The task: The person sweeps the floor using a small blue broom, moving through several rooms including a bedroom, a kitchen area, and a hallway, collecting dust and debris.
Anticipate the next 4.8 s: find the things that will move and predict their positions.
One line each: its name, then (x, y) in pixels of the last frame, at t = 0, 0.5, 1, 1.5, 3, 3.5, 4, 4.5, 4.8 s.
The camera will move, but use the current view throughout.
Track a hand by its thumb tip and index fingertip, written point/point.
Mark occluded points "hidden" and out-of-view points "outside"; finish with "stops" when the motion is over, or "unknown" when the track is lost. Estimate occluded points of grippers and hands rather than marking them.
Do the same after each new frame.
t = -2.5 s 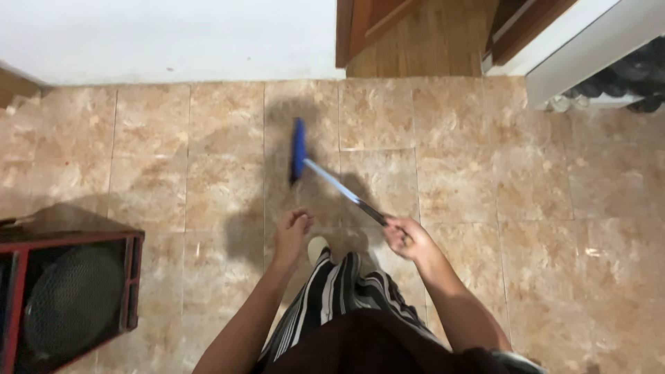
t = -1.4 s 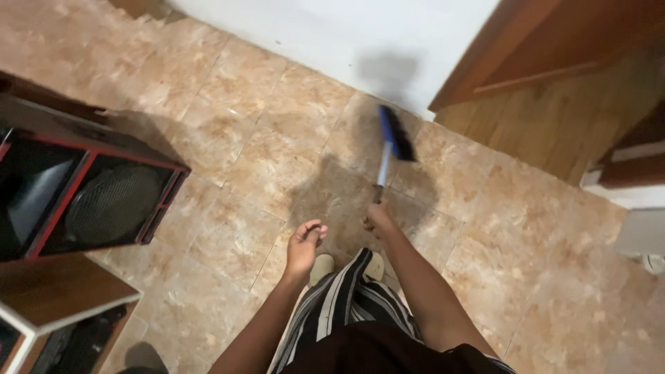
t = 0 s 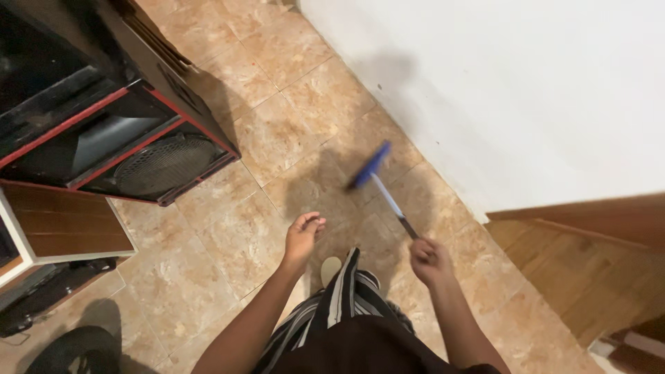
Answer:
small blue broom: (382, 190) (423, 217) (376, 93) (366, 83) (370, 261) (331, 132) (396, 180) (345, 94) (342, 166)
left hand: (315, 221)/(319, 215) (308, 197)/(312, 192) (334, 150)/(336, 146) (327, 152)/(327, 148) (375, 266)/(369, 260) (383, 219)/(376, 215) (378, 182)/(371, 177) (386, 178)/(378, 174) (382, 182)/(373, 178)
right hand: (425, 235)/(428, 241) (419, 179)/(423, 180) (429, 123)/(435, 125) (378, 96)/(380, 96) (391, 231)/(393, 232) (381, 140)/(378, 137) (423, 123)/(417, 128) (389, 104)/(384, 99) (389, 132)/(384, 133)

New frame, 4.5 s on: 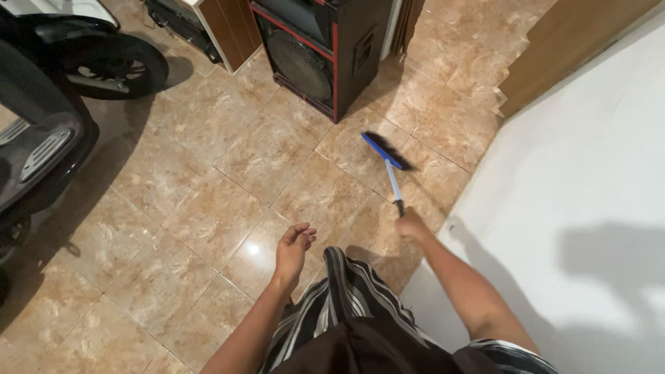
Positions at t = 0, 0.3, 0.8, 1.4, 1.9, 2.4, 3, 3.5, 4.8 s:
small blue broom: (393, 178) (321, 197) (348, 170) (325, 158) (397, 99) (405, 74) (457, 81) (475, 125) (500, 43)
left hand: (305, 233)/(309, 226) (302, 232)/(306, 223) (296, 183)/(300, 177) (310, 146)/(314, 143) (349, 111)/(352, 109) (371, 98)/(373, 98) (416, 84)/(420, 85) (428, 58)/(432, 60) (443, 19)/(446, 22)
right hand: (400, 223)/(404, 218) (369, 232)/(369, 228) (391, 188)/(392, 191) (376, 180)/(377, 183) (433, 114)/(430, 119) (437, 117)/(436, 120) (475, 123)/(474, 125) (478, 155)/(479, 158) (499, 46)/(502, 49)

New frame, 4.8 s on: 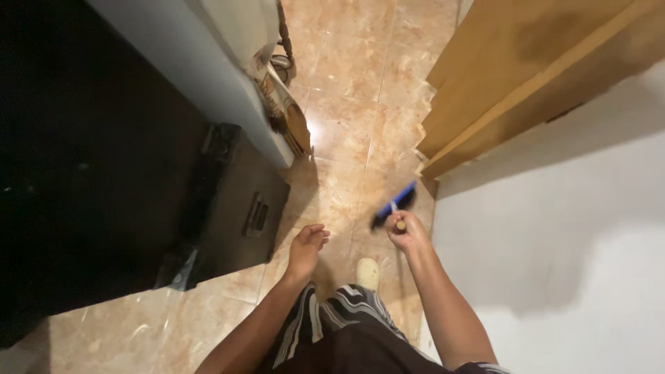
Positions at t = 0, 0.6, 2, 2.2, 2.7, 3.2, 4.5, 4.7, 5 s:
small blue broom: (394, 207) (349, 215) (358, 76) (336, 70) (352, 44) (338, 53) (407, 36) outside outside
left hand: (319, 234)/(324, 229) (343, 211)/(343, 206) (319, 97)/(322, 95) (322, 90)/(325, 88) (321, 70)/(322, 69) (341, 43)/(342, 43) (370, 12)/(370, 12) (372, 8)/(372, 9) outside
right hand: (394, 210)/(399, 214) (398, 234)/(408, 238) (382, 113)/(380, 112) (367, 119)/(368, 112) (382, 65)/(384, 66) (387, 53)/(389, 56) (408, 25)/(409, 25) (423, 9)/(427, 13) (436, 18)/(439, 23)

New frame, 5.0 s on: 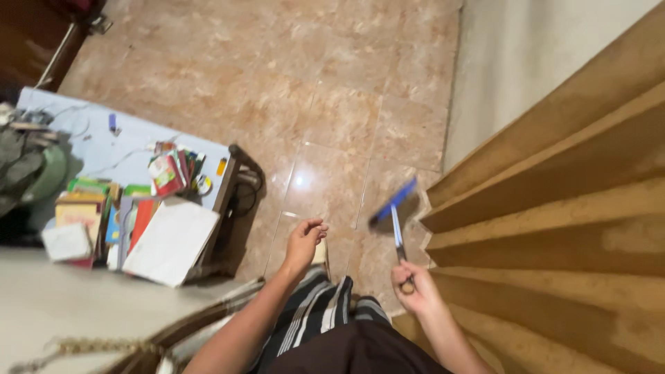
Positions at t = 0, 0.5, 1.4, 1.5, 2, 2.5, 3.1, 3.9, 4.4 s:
small blue broom: (397, 223) (366, 144) (422, 50) (412, 50) (346, 151) (399, 72) (300, 110) (277, 19) (245, 44)
left hand: (319, 227)/(322, 222) (310, 156)/(314, 153) (371, 107)/(372, 106) (364, 109)/(363, 108) (343, 117)/(342, 115) (338, 119)/(338, 118) (316, 105)/(315, 102) (240, 61)/(242, 60) (226, 26)/(227, 26)
right hand: (403, 263)/(407, 269) (375, 153)/(377, 156) (432, 90)/(434, 93) (420, 104)/(422, 108) (380, 141)/(376, 151) (437, 80)/(440, 82) (351, 103)/(350, 101) (310, 49)/(312, 48) (286, 25)/(283, 29)

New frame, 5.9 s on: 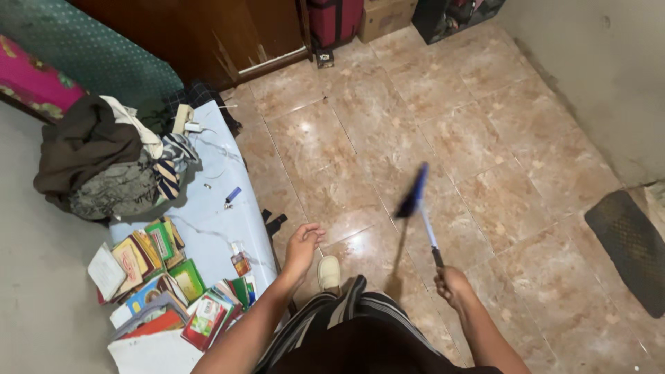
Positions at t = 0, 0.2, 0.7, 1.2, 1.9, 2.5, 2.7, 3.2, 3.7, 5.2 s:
small blue broom: (427, 220) (415, 196) (272, 188) (423, 190) (325, 113) (431, 89) (422, 67) (341, 35) (467, 73) (568, 29)
left hand: (314, 233)/(319, 226) (306, 214)/(311, 207) (289, 212)/(294, 205) (311, 196)/(316, 192) (341, 130)/(344, 127) (355, 106)/(358, 105) (359, 82)/(363, 82) (361, 31)/(365, 31) (372, 22)/(377, 25) (503, 11)/(507, 15)
right hand: (438, 266)/(438, 271) (401, 240)/(400, 242) (312, 202)/(314, 202) (433, 220)/(431, 224) (356, 137)/(361, 137) (426, 120)/(426, 122) (409, 102)/(409, 105) (367, 63)/(367, 64) (445, 87)/(445, 89) (532, 58)/(530, 59)

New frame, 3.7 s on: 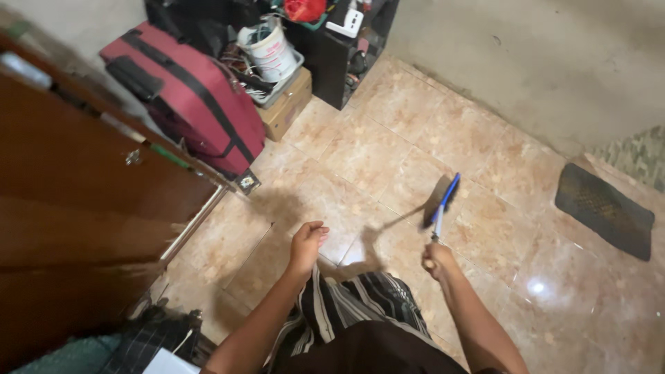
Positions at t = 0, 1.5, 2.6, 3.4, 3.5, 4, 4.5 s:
small blue broom: (439, 218) (498, 115) (561, 129) (622, 172) (642, 183) (581, 165) outside
left hand: (318, 230)/(323, 224) (435, 131)/(438, 130) (483, 86)/(484, 90) (554, 126)/(554, 129) (562, 129)/(562, 133) (611, 140)/(612, 144) (655, 148)/(656, 153)
right hand: (425, 242)/(427, 245) (482, 159)/(481, 160) (522, 147)/(518, 148) (620, 210)/(616, 212) (617, 208)/(616, 210) (597, 209)/(591, 205) (635, 217)/(636, 222)

